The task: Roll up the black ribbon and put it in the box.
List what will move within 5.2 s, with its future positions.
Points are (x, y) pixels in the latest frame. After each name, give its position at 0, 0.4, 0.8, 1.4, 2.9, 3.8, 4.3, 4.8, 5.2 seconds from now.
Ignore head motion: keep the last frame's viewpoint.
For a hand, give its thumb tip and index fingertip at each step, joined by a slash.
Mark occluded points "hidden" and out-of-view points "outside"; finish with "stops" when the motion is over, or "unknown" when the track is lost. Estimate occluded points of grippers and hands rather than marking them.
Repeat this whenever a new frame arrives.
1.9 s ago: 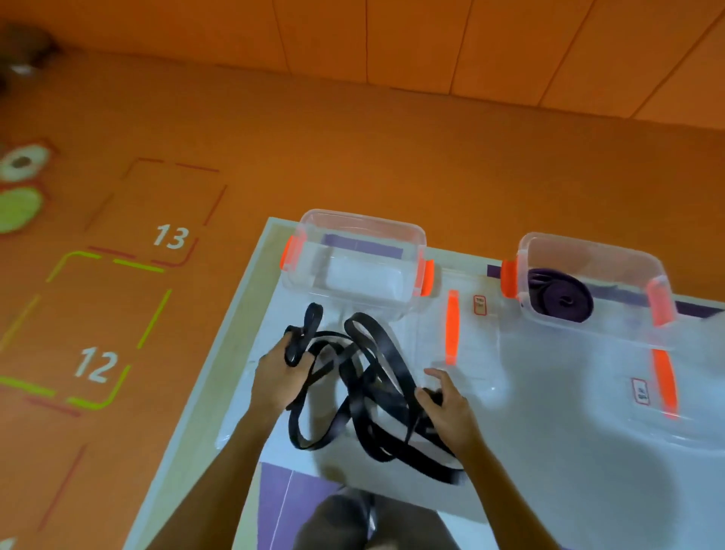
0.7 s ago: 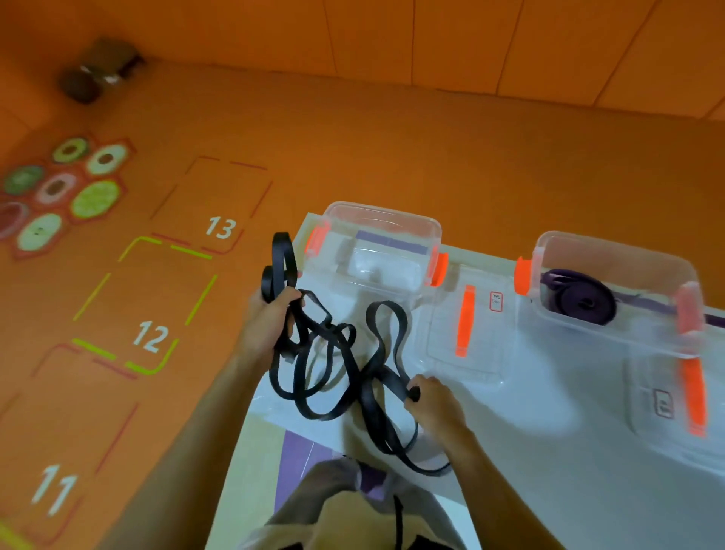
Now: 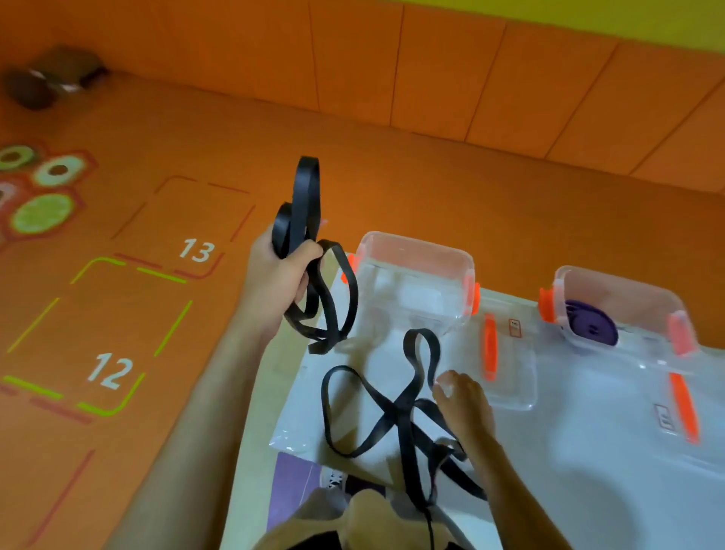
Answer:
black ribbon: (308, 261) (331, 310) (352, 320) (375, 344) (371, 310) (367, 275) (359, 282) (360, 281) (373, 278)
black ribbon: (401, 413) (399, 422) (390, 417) (351, 423) stops
left hand: (317, 247)/(325, 226) (344, 306)/(342, 306) (356, 318)/(360, 312) (389, 359)/(390, 348) (393, 313)/(389, 312) (370, 271)/(367, 247) (368, 282)/(366, 262) (361, 277)/(358, 262) (373, 279)/(371, 271)
right hand: (438, 385)/(440, 384) (459, 457)/(470, 449) (436, 410)/(447, 391) (407, 305)/(409, 299) (384, 280)/(392, 271) (389, 254)/(383, 270) (372, 268)/(378, 274) (368, 269)/(369, 264) (391, 269)/(386, 270)

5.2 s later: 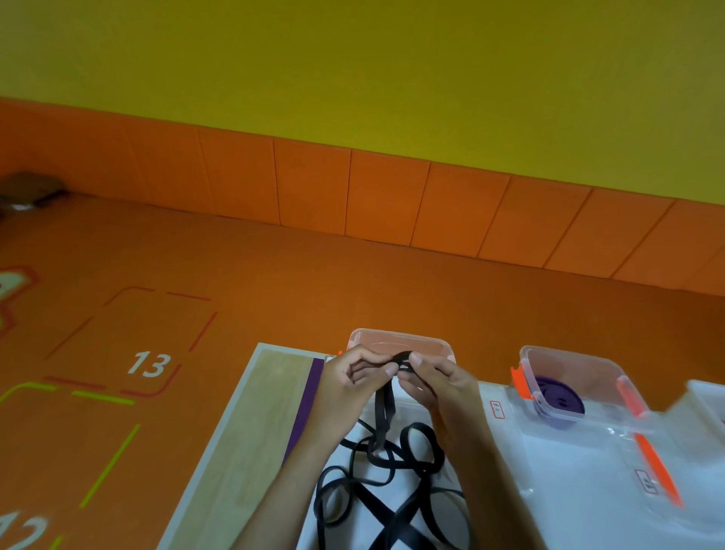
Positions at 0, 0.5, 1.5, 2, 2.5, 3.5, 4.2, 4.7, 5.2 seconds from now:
black ribbon: (394, 369) (393, 375) (416, 375) (398, 363) (395, 358) (400, 350) (419, 314) (414, 329) (414, 325)
left hand: (394, 369)/(390, 362) (387, 364)/(384, 356) (410, 375)/(407, 368) (391, 361)/(384, 357) (388, 361)/(383, 345) (391, 345)/(399, 326) (411, 318)/(409, 294) (406, 329)/(405, 311) (406, 327)/(408, 314)
right hand: (412, 359)/(402, 360) (398, 376)/(402, 375) (429, 369)/(432, 352) (405, 374)/(418, 372) (399, 367)/(403, 348) (402, 355)/(405, 344) (424, 326)/(426, 311) (426, 335)/(424, 322) (426, 315)/(425, 307)

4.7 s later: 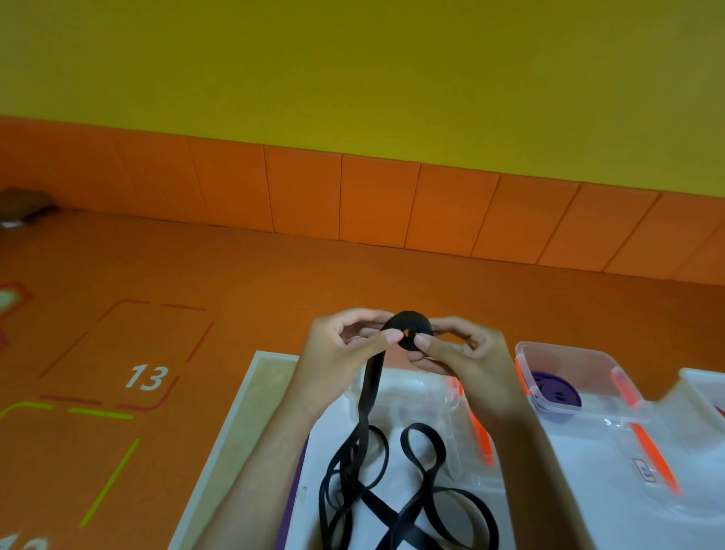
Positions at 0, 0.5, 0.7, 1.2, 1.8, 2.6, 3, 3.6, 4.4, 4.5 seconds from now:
black ribbon: (407, 330) (406, 326) (390, 333) (394, 336) (406, 318) (424, 310) (422, 313) (407, 300) (425, 277) (426, 272)
left hand: (399, 331)/(397, 314) (398, 328)/(400, 316) (385, 327)/(391, 318) (388, 338)/(394, 327) (393, 327)/(394, 306) (411, 322)/(410, 297) (411, 312)/(408, 288) (402, 291)/(394, 266) (406, 278)/(398, 249) (411, 280)/(401, 242)
right hand: (418, 336)/(416, 323) (418, 316)/(416, 309) (399, 338)/(399, 325) (404, 336)/(404, 319) (414, 326)/(414, 308) (439, 315)/(437, 304) (428, 319)/(424, 315) (416, 305)/(416, 304) (446, 284)/(443, 289) (445, 283)/(444, 288)

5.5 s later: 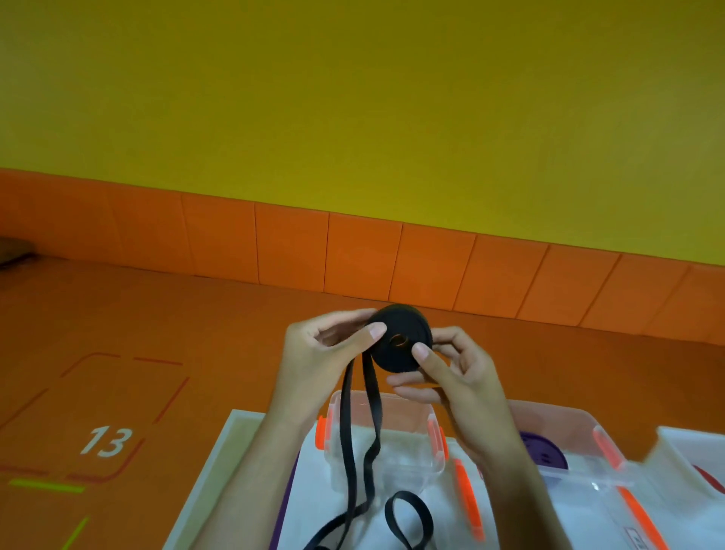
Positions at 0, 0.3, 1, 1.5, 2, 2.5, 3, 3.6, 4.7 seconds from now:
black ribbon: (399, 338) (386, 360) (396, 352) (402, 368) (406, 362) (383, 396) (383, 402) (401, 412) (389, 395)
left hand: (380, 326)/(376, 304) (377, 348)/(378, 328) (377, 341)/(378, 327) (382, 352)/(379, 321) (377, 362)/(379, 347) (369, 382)/(379, 373) (363, 399)/(360, 380) (381, 403)/(384, 394) (368, 382)/(372, 369)
right hand: (417, 345)/(415, 340) (395, 368)/(395, 358) (410, 355)/(408, 355) (393, 387)/(396, 355) (432, 354)/(408, 350) (404, 401)/(400, 381) (399, 393)/(395, 384) (408, 387)/(395, 382) (411, 392)/(401, 390)

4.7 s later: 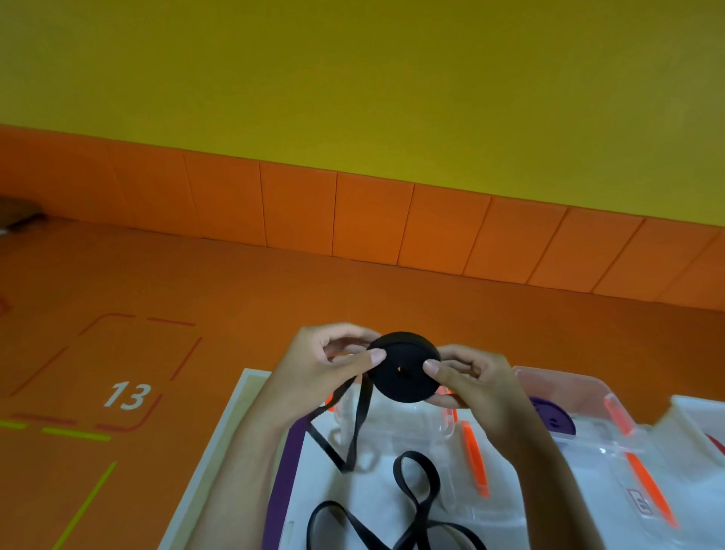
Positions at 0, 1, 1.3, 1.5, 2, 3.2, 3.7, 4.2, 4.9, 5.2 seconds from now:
black ribbon: (403, 366) (401, 374) (409, 361) (407, 358) (406, 361) (388, 384) (407, 370) (415, 375) (416, 394) (408, 394)
left hand: (382, 353)/(386, 339) (386, 360)/(386, 340) (378, 353)/(385, 339) (376, 349)/(384, 347) (377, 360)/(383, 353) (376, 366)/(376, 363) (381, 365)/(380, 350) (387, 374)/(388, 357) (404, 388)/(400, 366) (384, 400)/(379, 370)
right hand: (427, 364)/(417, 360) (419, 370)/(414, 358) (432, 359)/(424, 351) (427, 357)/(422, 349) (426, 362)/(421, 348) (402, 374)/(397, 353) (435, 362)/(431, 344) (444, 365)/(438, 345) (405, 377)/(399, 370) (406, 369)/(399, 365)

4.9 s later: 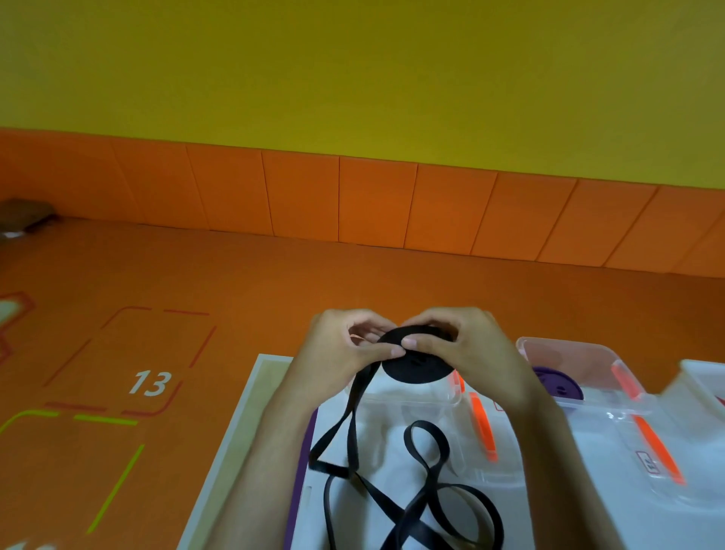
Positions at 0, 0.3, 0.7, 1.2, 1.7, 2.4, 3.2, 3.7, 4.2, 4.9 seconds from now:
black ribbon: (416, 354) (409, 356) (425, 337) (432, 347) (442, 345) (427, 351) (412, 348) (419, 343) (392, 354) (390, 347)
left hand: (404, 349)/(400, 329) (386, 361)/(381, 335) (354, 437)/(360, 413) (324, 414)/(314, 419) (329, 445)/(335, 430) (341, 420)/(326, 374) (403, 343)/(404, 328) (400, 352)/(398, 340) (380, 348)/(385, 338) (369, 341)/(365, 320)
right hand: (405, 339)/(399, 333) (406, 332)/(400, 329) (431, 306)/(425, 305) (438, 318)/(433, 314) (449, 317)/(445, 315) (422, 331)/(417, 326) (411, 358)/(413, 334) (422, 347)/(423, 331) (405, 344)/(401, 327) (415, 344)/(410, 332)

